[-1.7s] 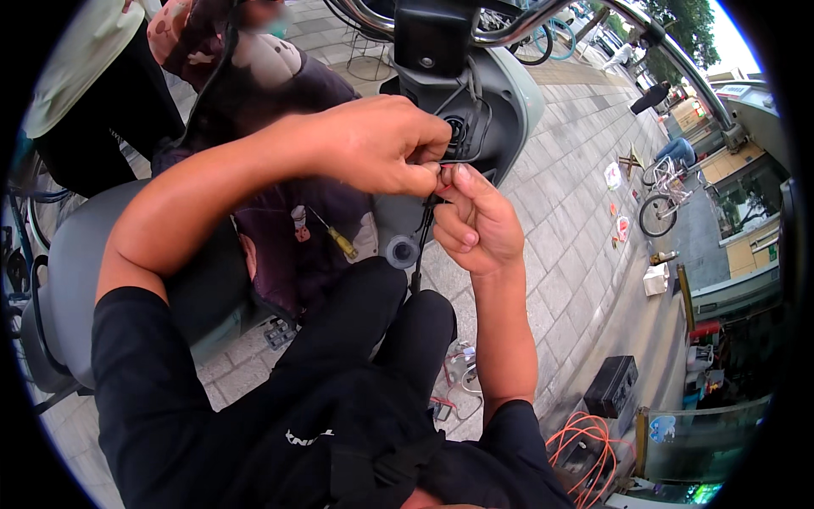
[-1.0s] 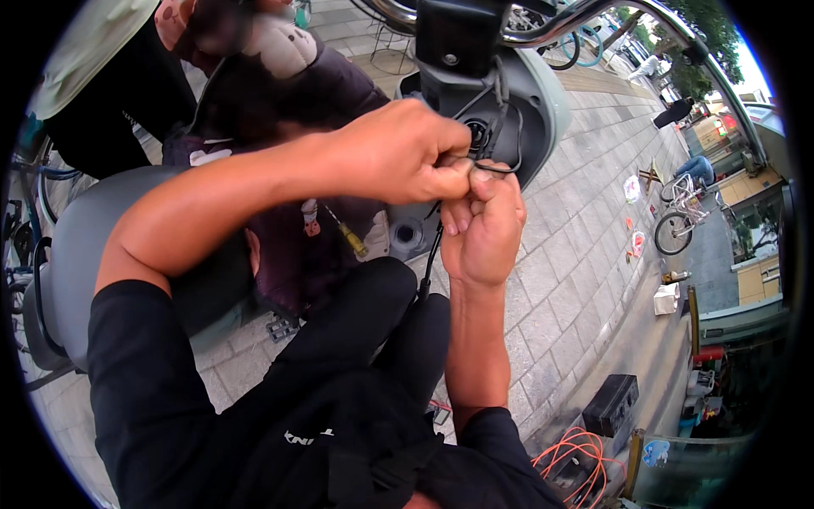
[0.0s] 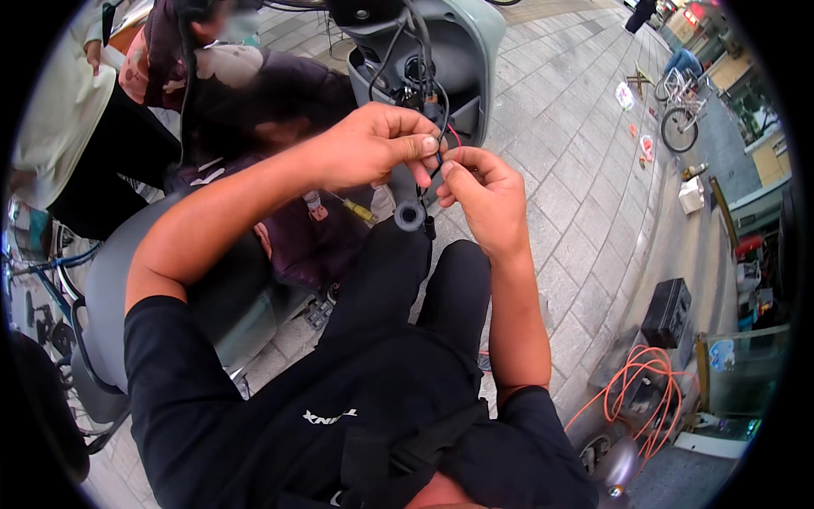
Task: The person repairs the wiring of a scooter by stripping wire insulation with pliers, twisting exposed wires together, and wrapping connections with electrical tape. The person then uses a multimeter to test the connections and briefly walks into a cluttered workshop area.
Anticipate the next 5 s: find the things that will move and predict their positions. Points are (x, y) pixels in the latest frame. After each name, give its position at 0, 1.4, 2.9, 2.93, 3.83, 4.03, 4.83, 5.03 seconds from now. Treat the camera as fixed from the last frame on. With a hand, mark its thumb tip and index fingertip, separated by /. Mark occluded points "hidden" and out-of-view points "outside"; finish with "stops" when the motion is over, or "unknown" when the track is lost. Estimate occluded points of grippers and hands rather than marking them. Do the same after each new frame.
right hand: (450, 164)/(446, 160) (446, 158)/(444, 162) (465, 156)/(460, 156) (468, 153)/(462, 153) (453, 157)/(455, 159) (454, 159)/(457, 162) stops

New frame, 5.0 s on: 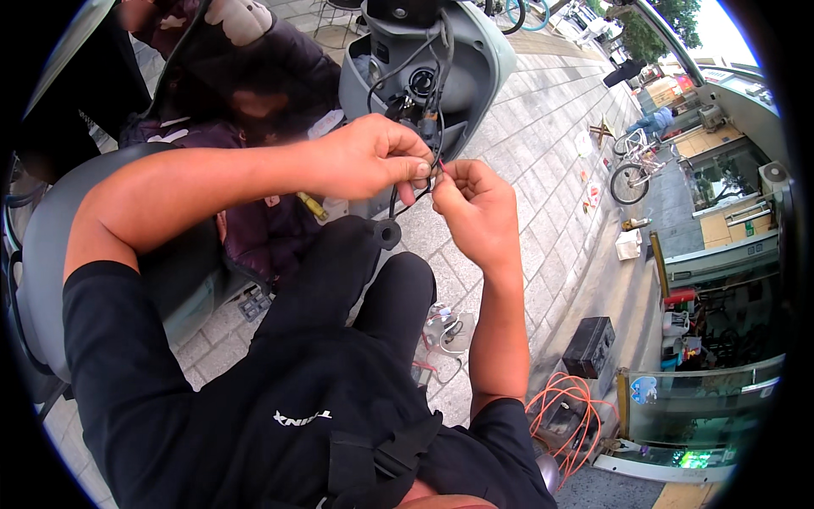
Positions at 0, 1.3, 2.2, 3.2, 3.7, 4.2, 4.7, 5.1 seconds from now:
scooter wire bundle with throttle cable: (434, 171) (434, 173) (442, 178) (445, 178) (444, 176) (436, 178) (440, 166) (398, 129)
left hand: (425, 171)/(426, 177) (434, 168)/(433, 178) (438, 166)/(433, 181) (438, 183)/(436, 184) (435, 190)/(429, 186) (421, 191)/(415, 178) (424, 168)/(423, 174) (386, 125)/(386, 132)
right hand: (440, 180)/(442, 179) (436, 186)/(436, 188) (442, 180)/(442, 179) (436, 188)/(448, 187) (442, 187)/(440, 184) (433, 184)/(434, 183) (451, 179)/(441, 175) (408, 157)/(405, 162)

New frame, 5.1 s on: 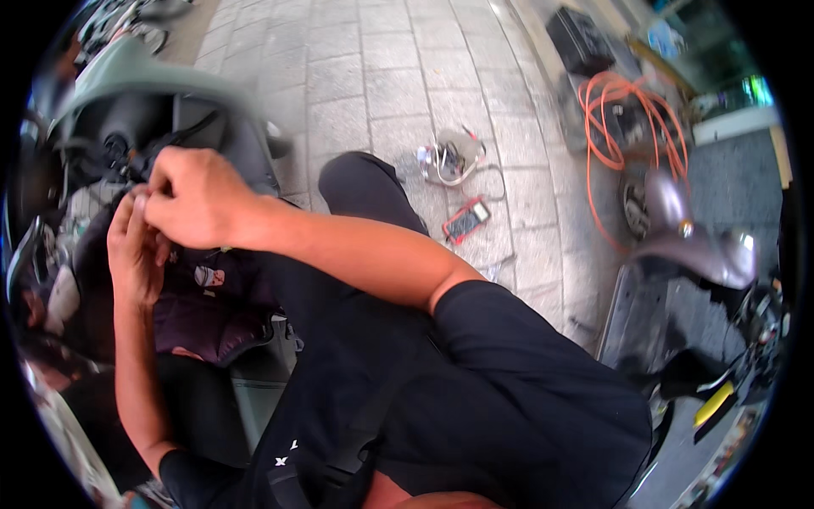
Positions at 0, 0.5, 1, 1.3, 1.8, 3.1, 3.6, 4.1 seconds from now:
scooter wire bundle with throttle cable: (140, 190) (148, 202) (153, 214) (155, 219) (154, 225) (151, 221) stops
dark-handled metal scissors: hidden hidden (449, 162) (449, 162) (449, 167) (523, 180) (501, 194) (502, 181)
left hand: (139, 195)/(153, 188) (146, 207)/(157, 202) (135, 214)/(146, 208) (132, 216)/(146, 207) (126, 219)/(141, 213) (126, 214)/(140, 214) (128, 214)/(142, 214) (127, 213)/(141, 220)
right hand: (153, 198)/(166, 191) (378, 143)/(377, 140) (487, 158)/(485, 157) (462, 164)/(458, 163) (441, 180)/(443, 185) (520, 176)/(516, 179) (508, 198)/(505, 207) (463, 158)/(459, 154)

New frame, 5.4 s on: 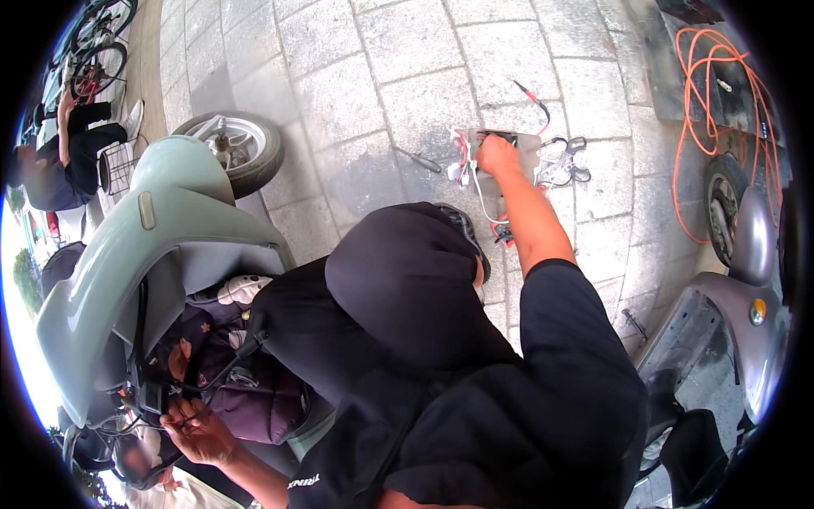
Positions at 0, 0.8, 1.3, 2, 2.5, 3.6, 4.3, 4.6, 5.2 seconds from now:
thin red-handled screwdriver: hidden (509, 213) (438, 502) (433, 464) stops
clear plastic box of tools and wires: (496, 150) (496, 150) (496, 150) (496, 150) (500, 163) stops
right hand: (480, 150)/(487, 150) (497, 234)/(498, 236) (424, 496)/outside (482, 161)/(496, 147) (492, 175)/(491, 148) (508, 186)/(506, 169) (507, 189)/(505, 186) (497, 184)/(488, 182) (490, 154)/(491, 159)

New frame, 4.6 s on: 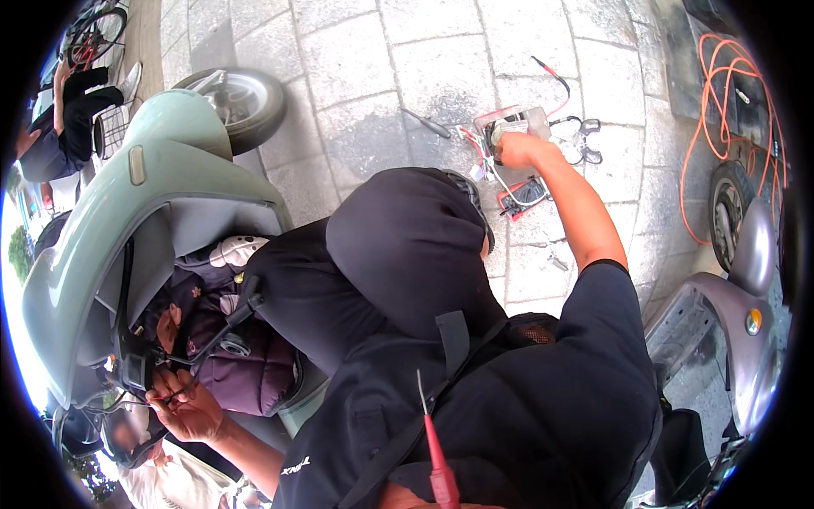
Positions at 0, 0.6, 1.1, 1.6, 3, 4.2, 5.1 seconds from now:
scooter wire bundle with throttle cable: (168, 389) (172, 393) (182, 397) (186, 379) (177, 411) (182, 402) (180, 400)
left hand: (151, 403)/(162, 402) (153, 407)/(163, 406) (166, 409)/(172, 404) (180, 385)/(184, 371) (182, 421)/(170, 399) (180, 406)/(174, 393) (186, 413)/(180, 396)
right hand: (508, 156)/(499, 153) (502, 125)/(503, 131) (486, 120)/(495, 117) (515, 108)/(521, 113) (154, 402)/(152, 405) (172, 400)/(179, 403) (168, 394)/(171, 392)

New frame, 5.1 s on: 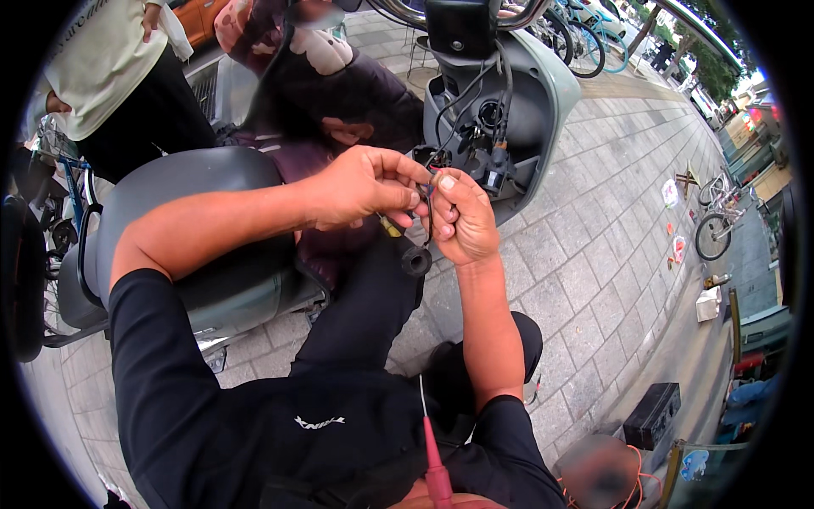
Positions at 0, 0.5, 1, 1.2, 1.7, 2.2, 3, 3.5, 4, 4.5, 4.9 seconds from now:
left hand: (423, 192)/(428, 186) (428, 206)/(427, 191) (416, 201)/(421, 191) (417, 196)/(421, 185) (417, 183)/(426, 179) (417, 191)/(421, 181) (459, 364)/(466, 357) (495, 361)/(485, 355) unknown
right hand: (447, 180)/(438, 180) (444, 181)/(437, 182) (440, 181)/(430, 183) (449, 176)/(436, 184) (449, 190)/(446, 179) (454, 195)/(452, 187) (515, 323)/(518, 312) (524, 343)/(521, 335) (636, 399)/(626, 396) (698, 344)/(692, 341) (716, 372)/(713, 369)

